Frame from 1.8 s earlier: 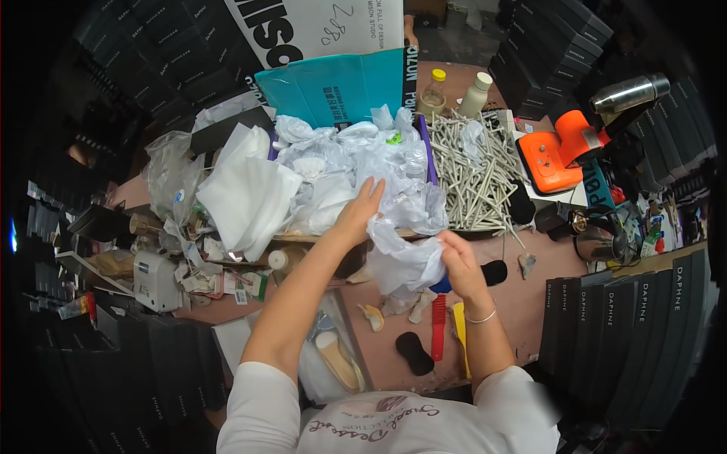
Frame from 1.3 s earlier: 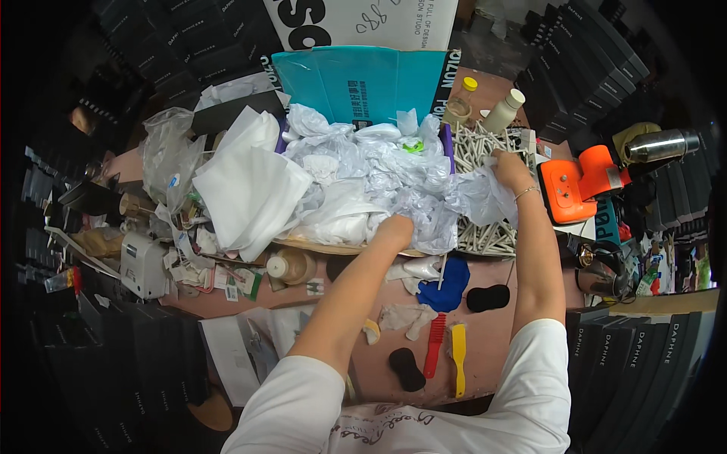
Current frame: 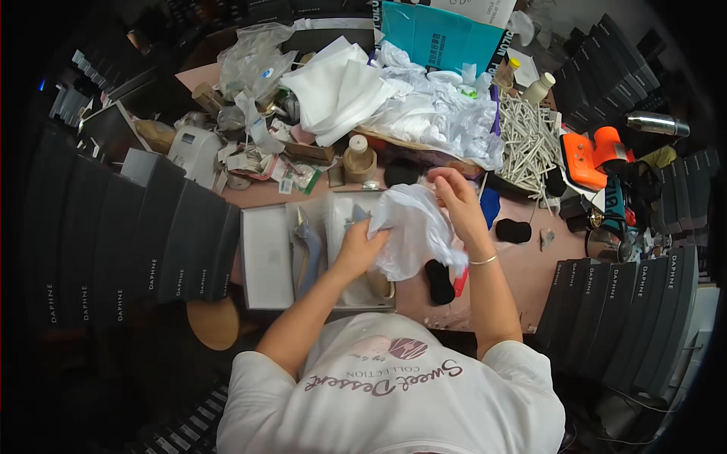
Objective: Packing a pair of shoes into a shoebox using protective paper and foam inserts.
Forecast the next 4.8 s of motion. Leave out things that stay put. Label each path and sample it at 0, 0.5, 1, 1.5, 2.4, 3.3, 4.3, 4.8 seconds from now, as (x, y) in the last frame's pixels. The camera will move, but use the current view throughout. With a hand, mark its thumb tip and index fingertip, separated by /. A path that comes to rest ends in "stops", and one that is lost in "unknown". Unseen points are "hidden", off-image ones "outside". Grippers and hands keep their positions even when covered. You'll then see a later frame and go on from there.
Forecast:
blue pointed shoe with bow: (307, 247) (307, 247) (307, 247) (307, 247) (307, 247) (312, 245) (332, 281) (335, 289)
white tissue paper sheet: (411, 230) (349, 309) (349, 297) (361, 311) (324, 304) (374, 249) (410, 255) (388, 252)
left hand: (390, 235)/(386, 220) (286, 305)/(286, 299) (265, 293)/(270, 288) (272, 312)/(277, 305) (262, 318)/(272, 295) (313, 278)/(305, 260) (324, 314)/(337, 285) (337, 314)/(349, 289)
right hand: (434, 184)/(429, 177) (418, 283)/(415, 275) (428, 273)/(431, 265) (457, 273)/(460, 268) (371, 294)/(363, 282) (389, 260)/(393, 264) (422, 260)/(418, 254) (390, 260)/(381, 261)

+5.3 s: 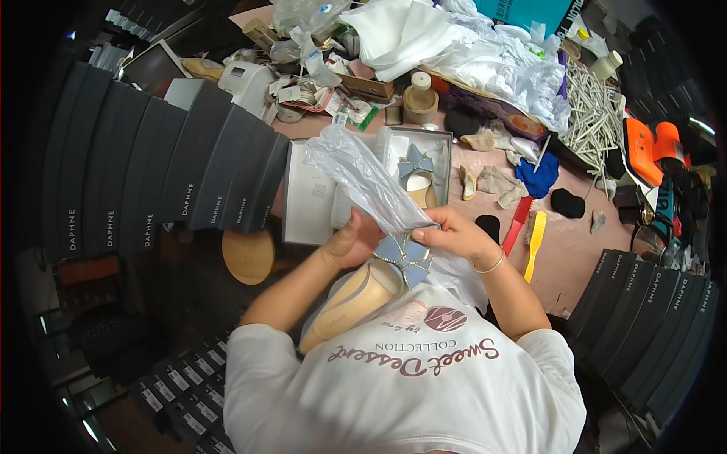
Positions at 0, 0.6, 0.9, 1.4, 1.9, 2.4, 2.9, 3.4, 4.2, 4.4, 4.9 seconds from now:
blue pointed shoe with bow: (373, 284) (372, 291) (376, 284) (376, 282) (372, 282) (370, 277) (366, 281) (352, 291) (361, 292) (359, 283) (354, 260)
white tissue paper sheet: (384, 193) (368, 213) (365, 199) (362, 204) (356, 242) (355, 234) (352, 226) (382, 253) (399, 252) (408, 245) (374, 223)
left hand: (350, 211)/(393, 199) (381, 235)/(385, 221) (369, 230)/(365, 213) (363, 224)/(365, 211) (365, 265)/(367, 254) (352, 237)/(368, 246) (358, 246)/(371, 247) (365, 256)/(374, 237) (364, 269)/(385, 238) (371, 257)/(384, 227) (360, 235)/(360, 204)
right hand: (413, 237)/(401, 233) (406, 236)/(400, 235) (399, 206)/(406, 213) (394, 202)/(396, 201) (419, 242)/(410, 236) (416, 256)/(415, 226) (419, 243)/(416, 237) (389, 243)/(372, 230) (400, 286)/(401, 280) (380, 290)/(383, 281) (401, 247)/(402, 221)

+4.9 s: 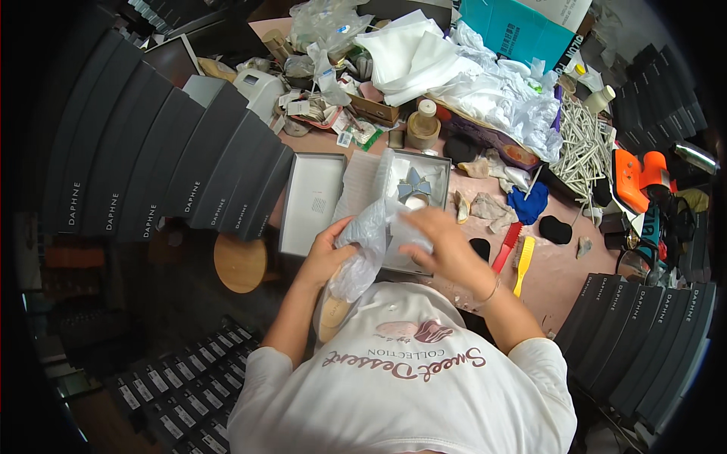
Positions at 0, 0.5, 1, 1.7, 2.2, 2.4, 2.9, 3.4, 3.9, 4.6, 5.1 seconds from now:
blue pointed shoe with bow: (352, 270) (362, 233) (377, 245) (383, 248) (379, 242) (385, 243) (377, 246) (360, 233) (292, 200) stops
white tissue paper sheet: (375, 236) (375, 200) (385, 207) (371, 207) (373, 213) (380, 215) (365, 208) (352, 194) (307, 176) stops
white tissue paper sheet: hidden hidden hidden hidden hidden hidden hidden hidden (516, 88) (497, 85) (445, 234)
translucent crumpled tissue sheet: hidden hidden hidden hidden hidden hidden hidden hidden hidden (453, 75) (383, 201)
left hand: (360, 247)/(361, 218) (356, 215)/(348, 189) (370, 226)/(361, 199) (368, 218)/(358, 193) (373, 224)/(359, 192) (374, 222)/(362, 190) (369, 225)/(354, 197) (348, 210)/(335, 185) (344, 197)/(340, 180) (415, 162)/(380, 97) (386, 199)/(392, 193)
right hand: (400, 259)/(402, 236) (402, 178)/(409, 177) (421, 189)/(422, 185) (375, 216)/(380, 210) (385, 259)/(380, 244) (392, 262)/(388, 253) (378, 223)/(383, 200) (376, 220)/(379, 190) (516, 75)/(517, 70) (505, 71)/(511, 73) (451, 189)/(438, 198)

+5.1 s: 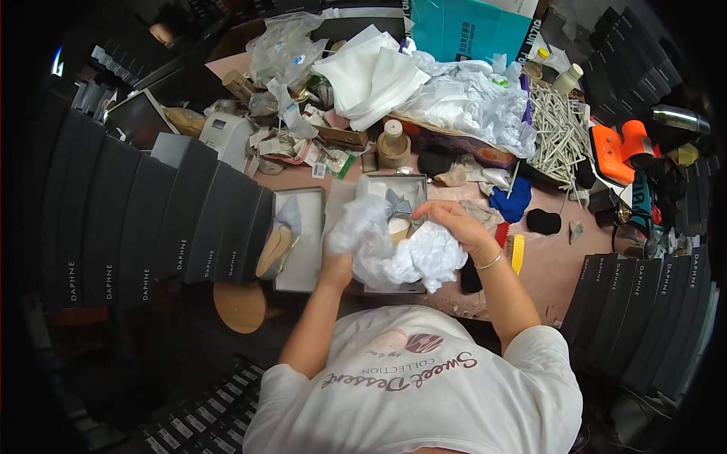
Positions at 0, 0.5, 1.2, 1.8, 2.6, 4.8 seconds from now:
white tissue paper sheet: (427, 254) (450, 215) (496, 142) (479, 189) (376, 244) (493, 227)
translucent crumpled tissue sheet: (361, 233) (345, 214) (376, 140) (455, 80) stops
left hand: (364, 231)/(370, 223) (355, 218)/(358, 214) (390, 154)/(393, 148) (459, 119)/(460, 100) (299, 193)/(310, 197) (427, 104)/(426, 104)
right hand: (426, 210)/(415, 220) (463, 188)/(457, 197) (518, 120)/(506, 126) (505, 171)/(496, 178) (456, 263)/(453, 252) (516, 220)/(511, 224)

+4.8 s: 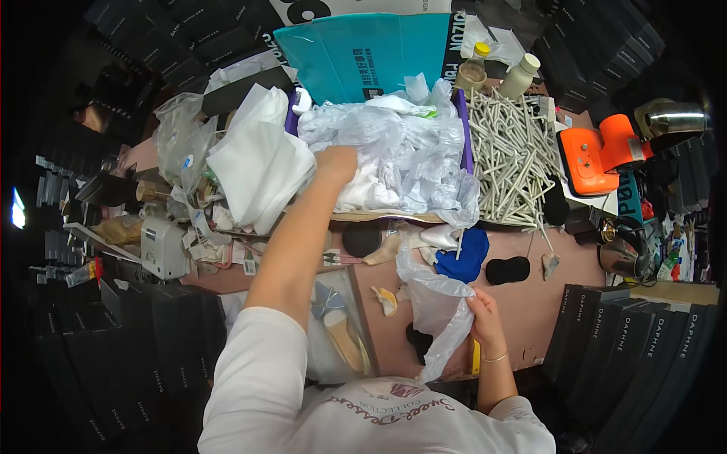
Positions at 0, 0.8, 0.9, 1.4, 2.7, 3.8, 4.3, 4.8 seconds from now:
blue pointed shoe with bow: (340, 326) (340, 326) (340, 326) (340, 326) (340, 326) (340, 326) (340, 326) (334, 356)
white tissue paper sheet: (438, 309) (408, 367) (399, 373) (339, 389) (340, 379) (315, 384) (389, 323) (357, 276)
left hand: (346, 162)/(346, 159) (381, 342)/(396, 306) (352, 356)/(354, 341) (295, 391)/(294, 383) (259, 392)/(266, 385) (248, 389)/(256, 372) (318, 367)/(311, 343) (339, 383)/(344, 362)
right hand: (466, 295)/(461, 300) (427, 353)/(435, 354) (421, 337)/(416, 333) (391, 372)/(392, 358) (435, 326)/(437, 327) (358, 378)/(347, 339) (422, 339)/(419, 329) (420, 331)/(399, 310)

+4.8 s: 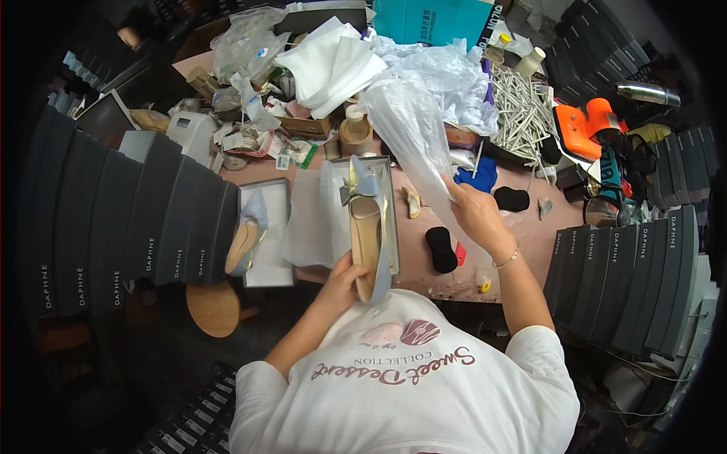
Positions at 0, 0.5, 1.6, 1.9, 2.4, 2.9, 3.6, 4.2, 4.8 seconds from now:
blue pointed shoe with bow: (368, 233) (350, 329) (360, 310) (359, 303) (341, 290) (339, 304) (335, 321) (332, 291) (334, 294)
white tissue paper sheet: (415, 142) (307, 236) (337, 248) (340, 245) (305, 236) (311, 253) (323, 252) (345, 253) (342, 264)
left hand: (366, 267)/(371, 249) (315, 265)/(342, 258) (366, 300)/(376, 271) (358, 285)/(366, 273) (343, 258)/(349, 248) (334, 293)/(340, 263) (342, 294)/(353, 274) (333, 263)/(332, 230) (339, 269)/(338, 239)
right hand: (457, 202)/(444, 176) (358, 284)/(326, 261) (400, 266)/(402, 266) (409, 258)/(404, 253) (361, 275)/(355, 265) (388, 274)/(380, 262) (371, 282)/(360, 264) (358, 288)/(359, 274) (386, 232)/(382, 207)

